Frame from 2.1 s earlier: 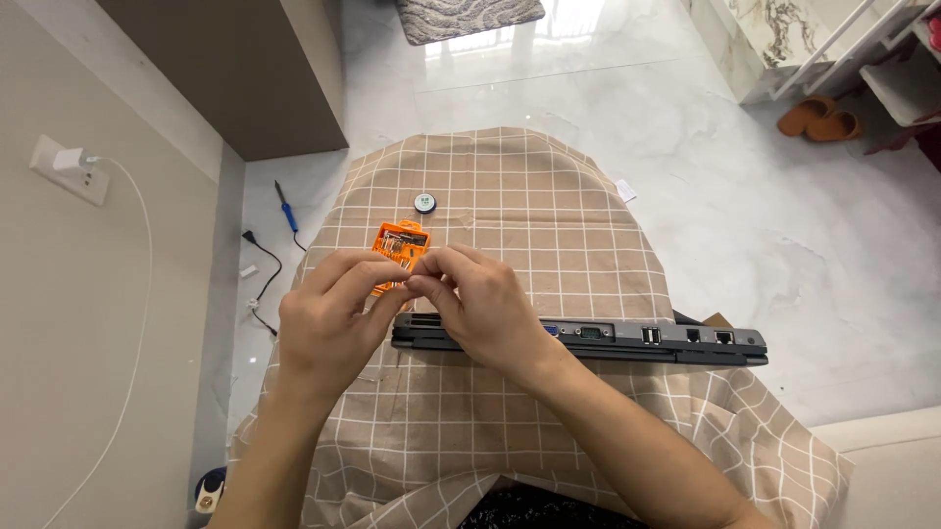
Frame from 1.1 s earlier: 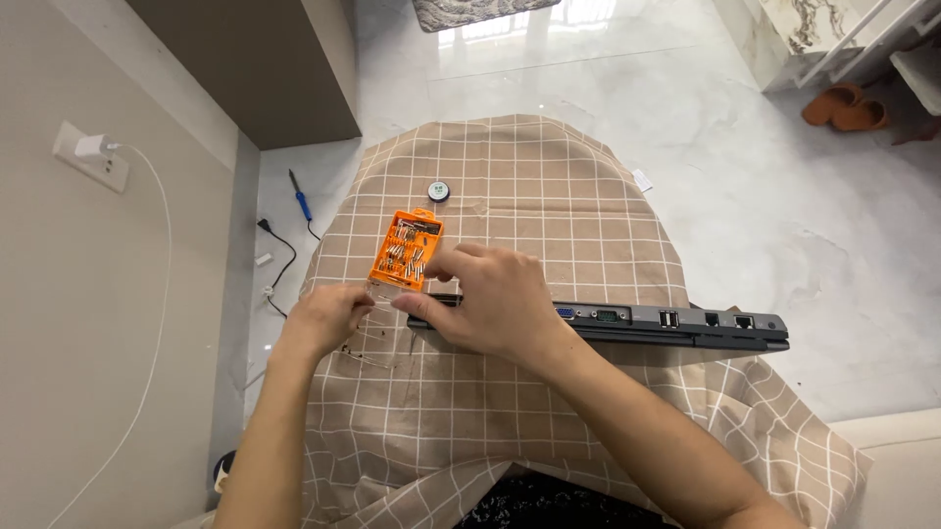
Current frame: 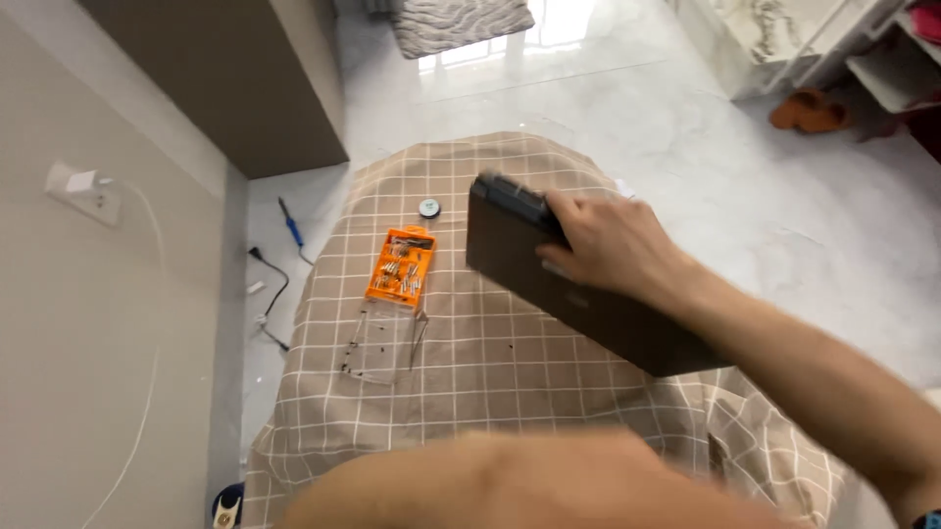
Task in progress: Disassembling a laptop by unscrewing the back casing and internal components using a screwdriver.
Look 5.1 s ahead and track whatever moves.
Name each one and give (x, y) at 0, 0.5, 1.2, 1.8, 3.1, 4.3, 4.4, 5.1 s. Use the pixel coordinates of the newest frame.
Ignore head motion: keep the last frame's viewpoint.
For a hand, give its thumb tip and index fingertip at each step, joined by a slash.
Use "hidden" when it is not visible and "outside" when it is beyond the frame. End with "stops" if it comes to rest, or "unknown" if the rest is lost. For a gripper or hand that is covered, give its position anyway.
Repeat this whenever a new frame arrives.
dark gray laptop: (603, 294) (609, 241) (586, 212) (619, 266) (611, 264) stops
blue and gray screwdriver: hidden hidden hidden (432, 296) (383, 233) (420, 216) (423, 205) (425, 197)
left hand: (723, 488)/(717, 394) (666, 418)/(593, 312) (541, 326)/(519, 287) (466, 313)/(457, 291) (395, 232)/(377, 216) (421, 232)/(449, 166) (430, 219)/(444, 177) (452, 212)/(430, 178)
right hand: (549, 250)/(553, 194) (609, 166)/(602, 124) (538, 302)/(548, 235) (496, 300)/(537, 255) (448, 288)/(488, 265) (445, 288)/(490, 267) (443, 287)/(489, 265) (448, 278)/(487, 262)

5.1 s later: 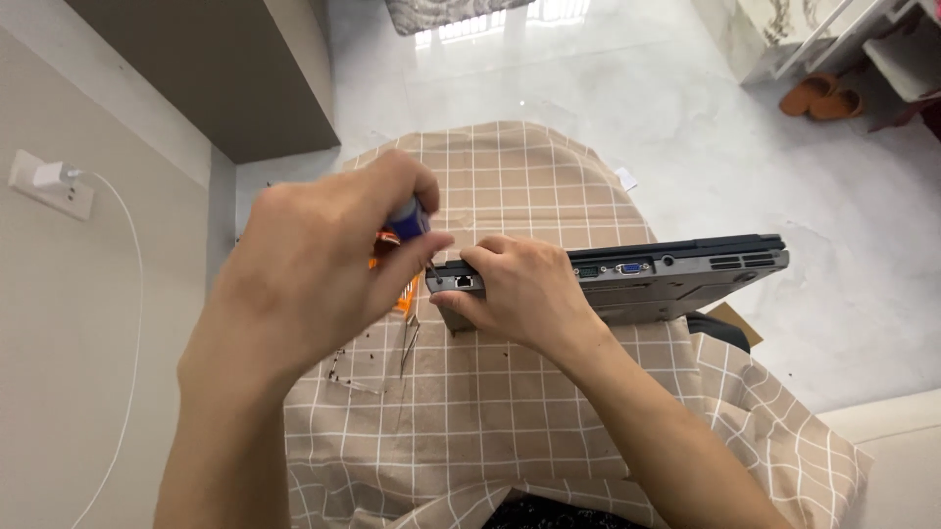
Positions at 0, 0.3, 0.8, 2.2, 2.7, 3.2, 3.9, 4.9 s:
blue and gray screwdriver: (412, 225) (401, 216) (423, 224) (414, 196) (421, 214) (408, 216) (413, 203) (418, 214)
left hand: (443, 240)/(417, 205) (436, 211)/(396, 182) (413, 228)/(435, 175) (442, 190)/(420, 108) (506, 158)/(375, 144) (461, 115)/(345, 149) (434, 185)/(448, 133) (438, 119)/(358, 131)
right hand: (439, 295)/(480, 277) (441, 308)/(432, 276) (431, 275)/(434, 273) (422, 272)/(429, 273) (417, 268)/(428, 269) (422, 269)/(433, 273) (427, 273)/(439, 279) (428, 282)/(433, 273)

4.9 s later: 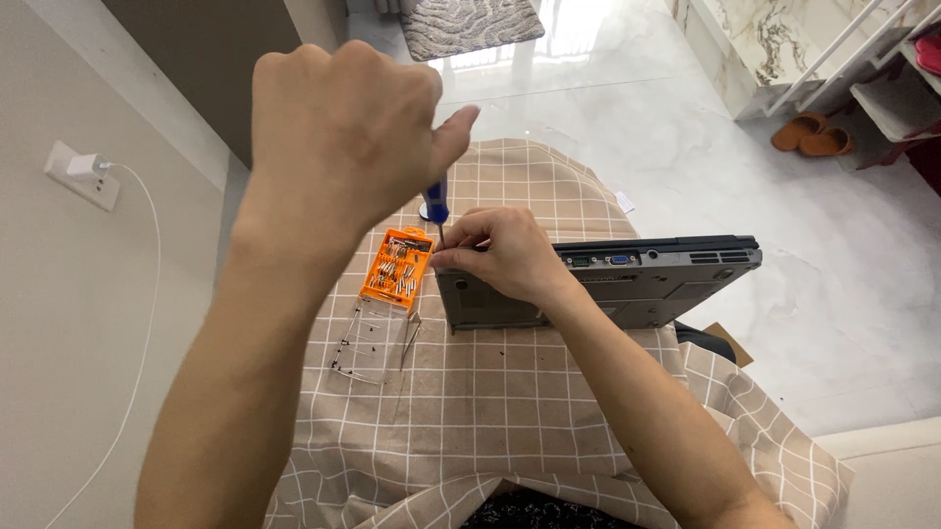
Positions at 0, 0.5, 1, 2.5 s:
blue and gray screwdriver: (435, 194) (442, 180) (450, 185) (413, 192)
left hand: (458, 111)/(389, 118) (442, 137)/(448, 130) (456, 163)/(483, 133) (412, 109)/(353, 103)

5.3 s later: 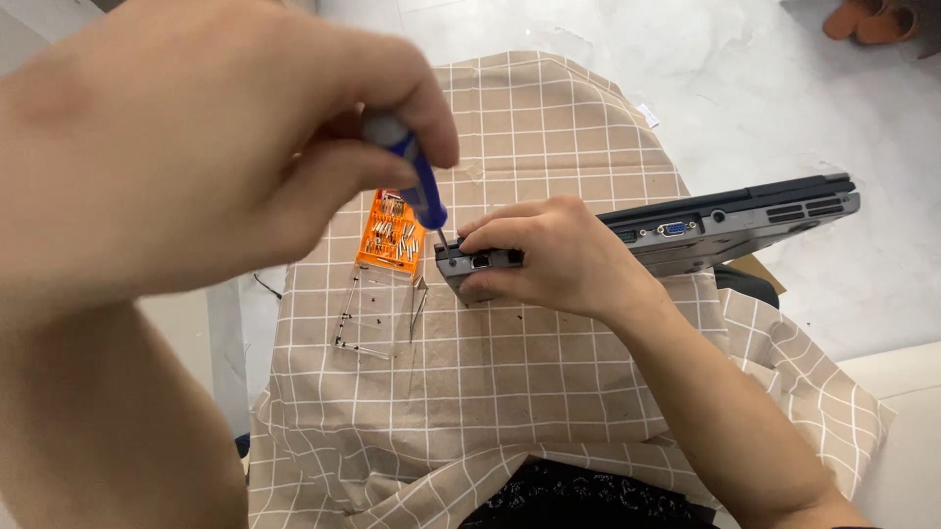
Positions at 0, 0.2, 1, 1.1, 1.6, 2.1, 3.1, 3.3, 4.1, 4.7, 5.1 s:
dark gray laptop: (647, 240) (651, 247) (661, 261) (659, 257) (664, 262) (656, 262) (664, 271) (659, 266) (656, 264) stops
blue and gray screwdriver: (416, 182) (410, 180) (433, 219) (415, 200) (435, 222) (451, 224) (475, 198) (451, 214) (444, 216) (337, 182) (336, 204)
left hand: (236, 78)/(186, 75) (396, 97)/(340, 97) (398, 212)/(435, 178) (408, 168)/(374, 144) (374, 218)/(443, 205) (504, 120)/(338, 166) (517, 165)/(492, 135) (466, 189)/(471, 141) (448, 220)/(458, 159) (363, 103)/(271, 88) (353, 128)/(269, 102)
right hand: (472, 289)/(464, 249) (470, 294)/(465, 255) (457, 263)/(466, 257) (462, 253)/(467, 249) (464, 260)/(469, 251) (459, 265)/(468, 253) (452, 256)/(463, 251) (452, 248)/(446, 237) (464, 256)/(469, 247) (462, 289)/(453, 281) (455, 309)/(449, 280)

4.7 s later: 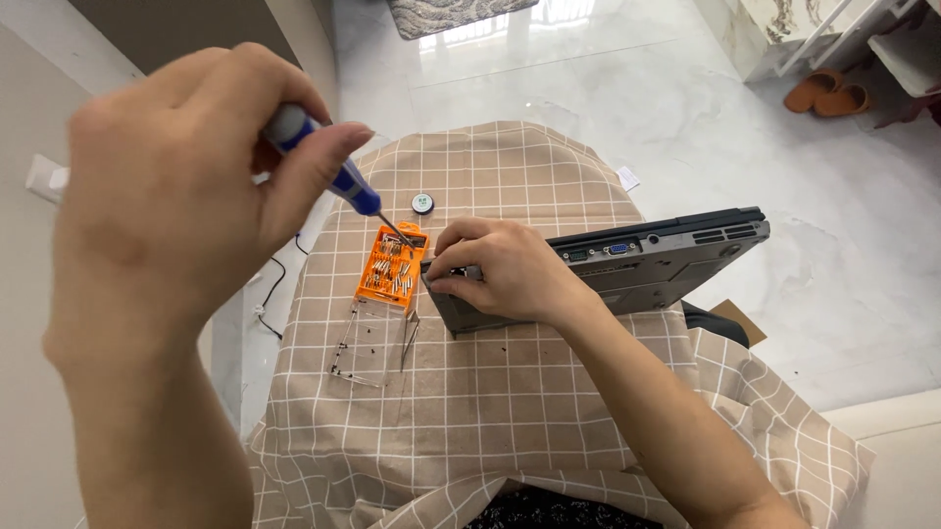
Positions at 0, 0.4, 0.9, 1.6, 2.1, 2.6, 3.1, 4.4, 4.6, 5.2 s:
dark gray laptop: (597, 270) (600, 270) (597, 272) (595, 265) (584, 254) stops
blue and gray screwdriver: (341, 176) (340, 190) (352, 213) (342, 239) (367, 239) (384, 249) (386, 250) stops
left hand: (361, 126)/(304, 114) (354, 141)/(302, 121) (384, 180)/(321, 152) (370, 213)/(311, 177) (346, 234)/(350, 210) (360, 240)/(370, 236) (370, 250)/(365, 238) (366, 236)/(373, 234) (369, 240)/(374, 235) (377, 233)/(350, 224)
right hand: (441, 286)/(434, 280) (437, 307)/(433, 282) (413, 298)/(437, 280) (453, 274)/(442, 269) (455, 294)/(448, 276) (453, 298)/(449, 276) stops

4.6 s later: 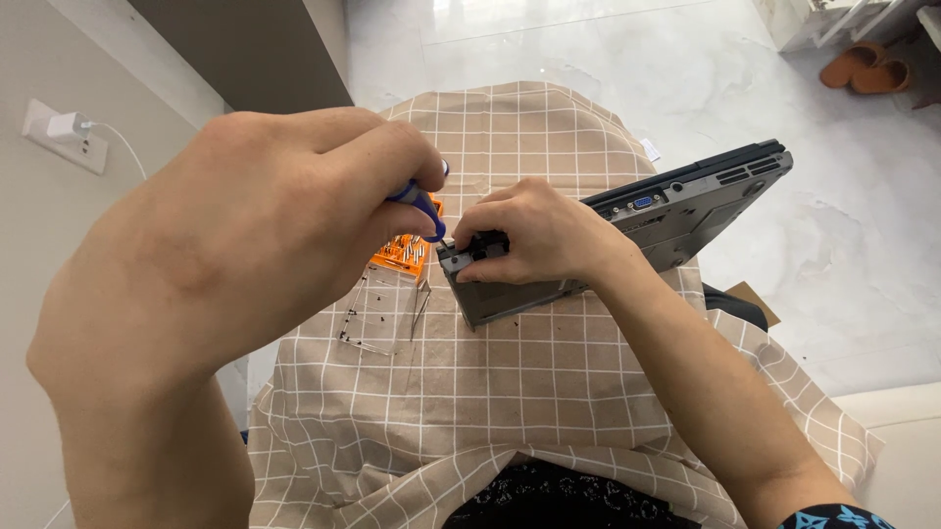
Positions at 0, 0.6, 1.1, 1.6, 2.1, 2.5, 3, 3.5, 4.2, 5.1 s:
dark gray laptop: (612, 232) (610, 233) (615, 239) (610, 241) (612, 221) (606, 205) (606, 199) (606, 204) (610, 212) (616, 220)
blue and gray screwdriver: (421, 204) (418, 211) (441, 227) (429, 176) (345, 185) (360, 213) (367, 218) (393, 220) hidden (412, 184)
left hand: (395, 196)/(402, 190) (403, 190)/(375, 179) (455, 140)/(380, 136) (456, 173)/(413, 130) (423, 217)/(394, 165) (434, 233)/(348, 169) (432, 238)/(370, 167) (461, 256)/(424, 187) (469, 198)/(449, 180) (428, 193)/(441, 163)
right hand: (473, 272)/(465, 246) (472, 273)/(464, 247) (472, 277)/(463, 253) (460, 264)/(465, 257) (466, 295)/(455, 253) (466, 276)/(457, 253) (468, 276)/(456, 249) (465, 271)/(462, 252) (475, 258)/(487, 256) (457, 264)/(463, 254)

